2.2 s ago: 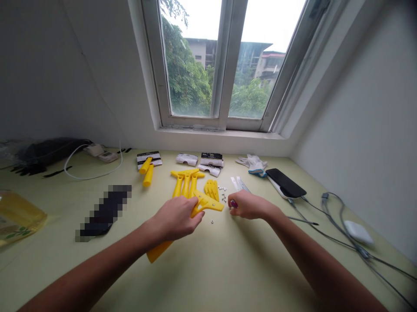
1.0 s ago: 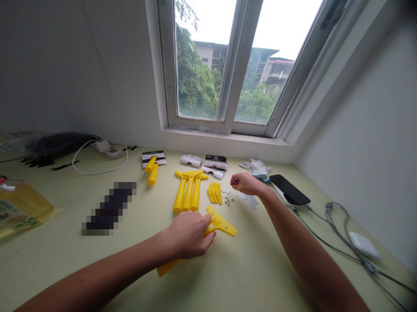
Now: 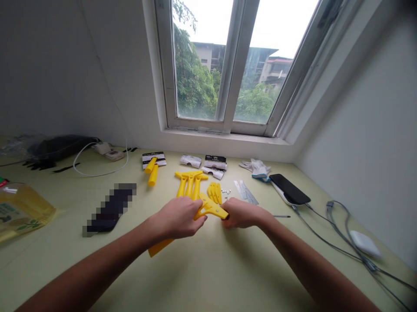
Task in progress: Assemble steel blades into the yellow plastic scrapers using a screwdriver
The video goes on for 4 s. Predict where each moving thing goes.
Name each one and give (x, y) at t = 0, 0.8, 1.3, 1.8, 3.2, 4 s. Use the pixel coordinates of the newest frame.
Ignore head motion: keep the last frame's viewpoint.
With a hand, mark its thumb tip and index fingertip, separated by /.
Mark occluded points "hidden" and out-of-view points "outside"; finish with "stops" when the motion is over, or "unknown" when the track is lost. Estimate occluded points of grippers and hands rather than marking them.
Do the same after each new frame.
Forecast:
yellow plastic scraper: (186, 222) (195, 235) (202, 236) (202, 235) (201, 242) (203, 240)
purple-handled screwdriver: (242, 215) (236, 179) (229, 198) (229, 200) (233, 201) (233, 204)
left hand: (207, 217)/(197, 216) (213, 235)/(204, 231) (220, 230)/(211, 227) (220, 229)/(214, 222) (220, 213)/(215, 203) (218, 210)/(212, 204)
right hand: (228, 220)/(228, 220) (230, 188)/(232, 189) (219, 210)/(216, 206) (217, 212)/(213, 202) (217, 202)/(218, 205) (219, 202)/(221, 205)

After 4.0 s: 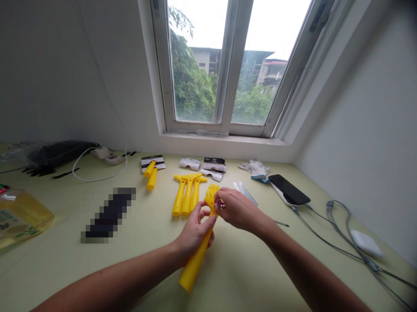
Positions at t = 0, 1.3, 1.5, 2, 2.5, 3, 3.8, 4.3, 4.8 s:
purple-handled screwdriver: (231, 206) (234, 203) (232, 205) (243, 191) (301, 210) (318, 216) (310, 217) (247, 200) (248, 202)
left hand: (216, 213)/(211, 207) (215, 222)/(210, 221) stops
right hand: (218, 205)/(219, 208) (220, 204)/(219, 206) (218, 205)/(218, 208) (232, 195)/(231, 197) (287, 213)/(284, 211) (299, 214)/(293, 212) (287, 216)/(290, 220) (238, 205)/(237, 205) (241, 207)/(237, 205)

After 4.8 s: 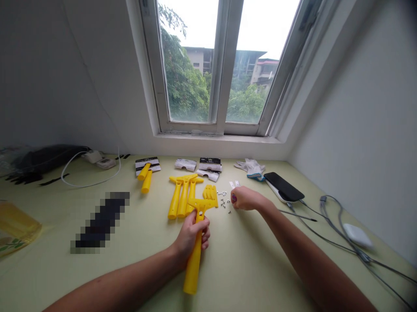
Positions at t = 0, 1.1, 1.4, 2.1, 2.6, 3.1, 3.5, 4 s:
yellow plastic scraper: (196, 243) (195, 240) (175, 194) (178, 194) (170, 196) stops
purple-handled screwdriver: (244, 201) (240, 201) (253, 187) (274, 179) (263, 183) (260, 183) (250, 185) (242, 182)
yellow plastic scraper: (145, 171) (145, 171) (145, 171) (145, 171) (145, 171) (144, 166) (168, 177) (208, 192)
black and white cardboard sleeve: (147, 161) (147, 161) (147, 161) (147, 161) (147, 161) (147, 160) (182, 160) (212, 172)
left hand: (211, 220)/(204, 220) (205, 211)/(204, 218) (182, 177)/(180, 180) (179, 181)/(172, 187) (164, 171)/(158, 179) (148, 170)/(144, 167) (168, 186)/(167, 175) (210, 205)/(206, 190)
right hand: (237, 207)/(234, 204) (230, 204)/(231, 204) (239, 188)/(242, 192) (258, 176)/(258, 178) (245, 180)/(248, 182) (243, 181)/(245, 184) (237, 184)/(236, 187) (228, 183)/(232, 185)

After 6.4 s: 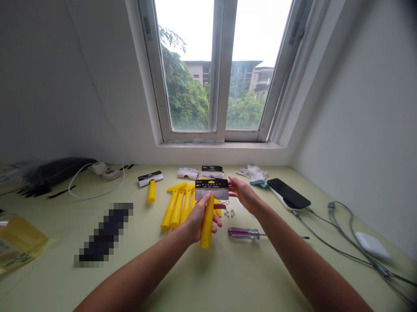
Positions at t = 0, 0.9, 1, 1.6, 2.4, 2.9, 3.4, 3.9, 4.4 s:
purple-handled screwdriver: (255, 234) (255, 234) (255, 234) (255, 234) (255, 234) (255, 234) (255, 234) (251, 193) (260, 182)
yellow plastic scraper: (208, 213) (217, 221) (222, 211) (245, 176) (237, 217) (232, 224) (204, 237) (203, 235) (205, 246)
black and white cardboard sleeve: (212, 190) (224, 206) (227, 211) (214, 202) (190, 171) stops
left hand: (212, 192)/(224, 204) (220, 204)/(225, 211) (221, 208)/(228, 215) (212, 198)/(213, 196) (191, 169)/(183, 167) (193, 168)/(195, 170) (211, 222)/(213, 224) (210, 218)/(209, 218) (219, 240)/(215, 232)
right hand: (228, 177)/(222, 185) (228, 189)/(229, 198) (232, 182)/(234, 193) (262, 160)/(259, 166) (237, 176)/(234, 185) (231, 182)/(232, 190) (237, 216)/(236, 214) (252, 202)/(241, 187) (262, 166)/(251, 176)

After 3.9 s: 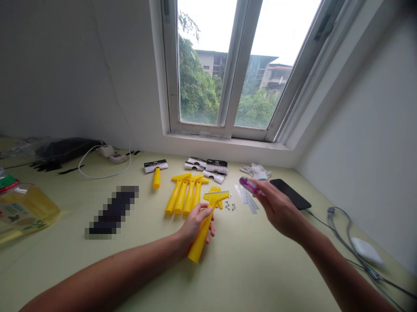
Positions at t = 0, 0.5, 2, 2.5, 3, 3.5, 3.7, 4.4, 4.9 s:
purple-handled screwdriver: (255, 190) (267, 180) (252, 187) (252, 187) (242, 182) (239, 185) (240, 184) (240, 184) (236, 181)
yellow plastic scraper: (206, 224) (206, 233) (205, 234) (205, 234) (205, 234) (208, 233) stops
left hand: (213, 209)/(211, 209) (220, 229)/(216, 222) (220, 235)/(216, 236) (220, 235)/(216, 237) (219, 237)/(214, 237) (216, 238)/(211, 237) (216, 239)/(210, 237) (217, 237)/(223, 227) (217, 239)/(228, 231)
right hand: (257, 197)/(248, 182) (273, 164)/(260, 172) (254, 178)/(248, 183) (254, 178)/(248, 183) (239, 179)/(243, 162) (241, 174)/(244, 161) (245, 169)/(249, 162) (244, 168)/(247, 162) (238, 167)/(238, 154)

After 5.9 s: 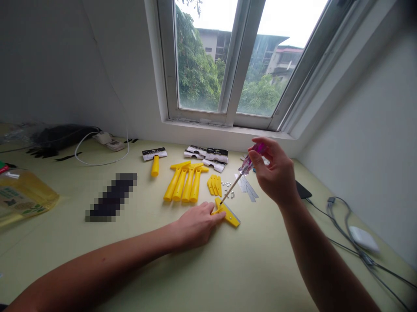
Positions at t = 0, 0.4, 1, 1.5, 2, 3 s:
right hand: (251, 154)/(253, 140) (250, 155)/(252, 141) (240, 150)/(240, 138) (244, 156)/(246, 143) (242, 156)/(239, 143) (255, 156)/(248, 148)

